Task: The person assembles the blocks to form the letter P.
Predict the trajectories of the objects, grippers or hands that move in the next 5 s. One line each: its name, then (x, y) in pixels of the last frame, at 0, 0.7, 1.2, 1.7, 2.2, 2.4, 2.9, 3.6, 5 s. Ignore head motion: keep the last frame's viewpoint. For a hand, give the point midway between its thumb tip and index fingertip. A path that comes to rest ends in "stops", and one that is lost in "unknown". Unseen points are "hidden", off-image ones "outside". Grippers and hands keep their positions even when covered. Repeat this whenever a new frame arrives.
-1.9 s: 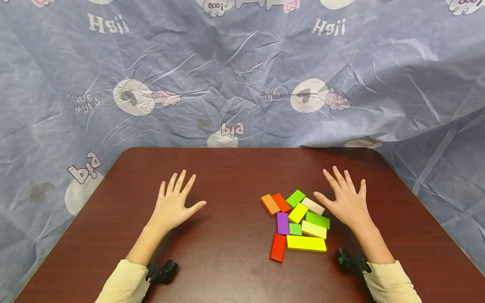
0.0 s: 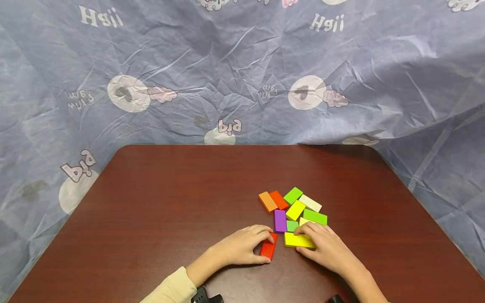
red block: (268, 247) (244, 218) stops
long yellow block: (302, 241) (302, 243) (272, 246) (254, 245) (246, 247) stops
orange block: (268, 201) (268, 201) (268, 201) (268, 201) (268, 201) (268, 201) (268, 201) (265, 199) (243, 196)
left hand: (277, 252) (255, 218) (257, 217) (255, 216) stops
right hand: (302, 243) (303, 244) (272, 248) (256, 240) (250, 242) (250, 242) (250, 242) (269, 212) (249, 202)

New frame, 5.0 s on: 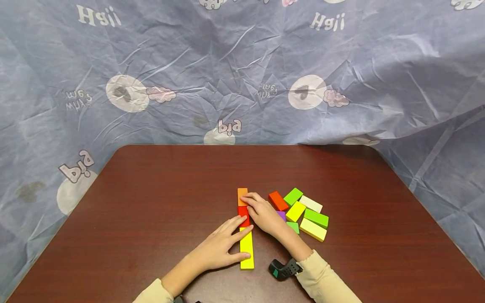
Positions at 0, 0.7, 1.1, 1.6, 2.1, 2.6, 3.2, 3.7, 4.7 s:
red-orange block: (278, 200) (278, 200) (275, 198) (262, 200) (261, 195) (247, 178) (240, 181) stops
right hand: (249, 203) (252, 200) (275, 198) (266, 198) (267, 195) (252, 179) (246, 184) (247, 184) (291, 194)

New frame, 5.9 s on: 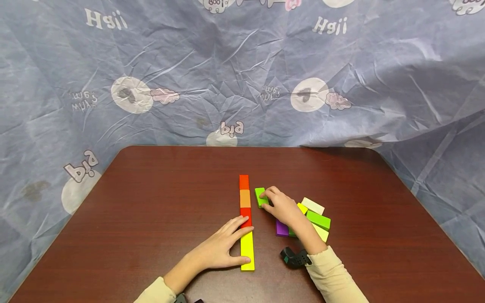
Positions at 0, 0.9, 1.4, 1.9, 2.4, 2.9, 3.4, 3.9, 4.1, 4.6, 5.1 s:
lime green rectangular block: (261, 197) (258, 167) (243, 168) stops
purple block: (282, 228) (282, 228) (282, 228) (282, 228) (282, 228) (282, 228) (282, 228) (282, 228) (282, 228) (268, 207) (265, 203)
right hand: (266, 203) (264, 173) (251, 173) (248, 175) (247, 175) (250, 176) (253, 175) (273, 191) (278, 210) (273, 208) (270, 206)

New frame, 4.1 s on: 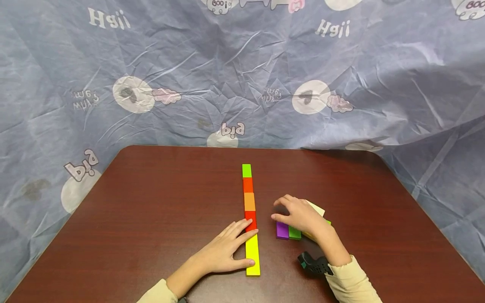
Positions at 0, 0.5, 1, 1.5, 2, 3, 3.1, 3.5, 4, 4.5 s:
purple block: (282, 228) (270, 209) (267, 205) (267, 197) (267, 174) (259, 167) stops
short bright yellow block: (302, 210) (302, 210) (302, 210) (302, 210) (302, 210) (302, 210) (302, 210) (302, 210) (302, 210) (292, 210)
right hand: (278, 212) (274, 210) (271, 207) (272, 205) (272, 179) (263, 173) (263, 173) (273, 175) (292, 199) (297, 207)

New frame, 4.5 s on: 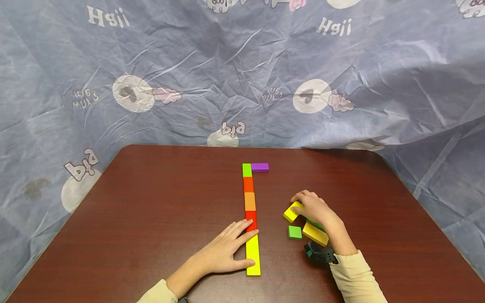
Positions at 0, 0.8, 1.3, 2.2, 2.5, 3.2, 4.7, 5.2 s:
short bright yellow block: (293, 211) (283, 201) (285, 188) (276, 172) stops
cream block: (314, 208) (314, 208) (314, 208) (314, 208) (314, 208) (314, 208) (295, 196) (292, 186)
right hand: (298, 207) (289, 202) (291, 190) (285, 173) (284, 173) (297, 174) (303, 196) (300, 186)

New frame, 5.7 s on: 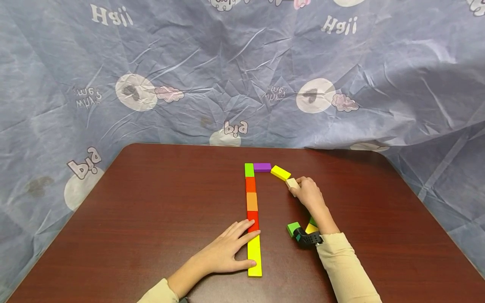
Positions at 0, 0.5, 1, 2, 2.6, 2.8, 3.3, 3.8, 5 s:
green rectangular block: (313, 222) (313, 222) (322, 225) (299, 208) (296, 203) stops
small green square block: (293, 229) (293, 229) (293, 229) (293, 229) (293, 229) (293, 229) (293, 229) (278, 215) (262, 211)
pale yellow block: (311, 229) (311, 229) (311, 229) (311, 229) (311, 229) (311, 229) (311, 229) hidden (314, 240)
right hand: (300, 185) (305, 184) (319, 215) (305, 205) (303, 200) (303, 199) (305, 210) (282, 216) (306, 227)

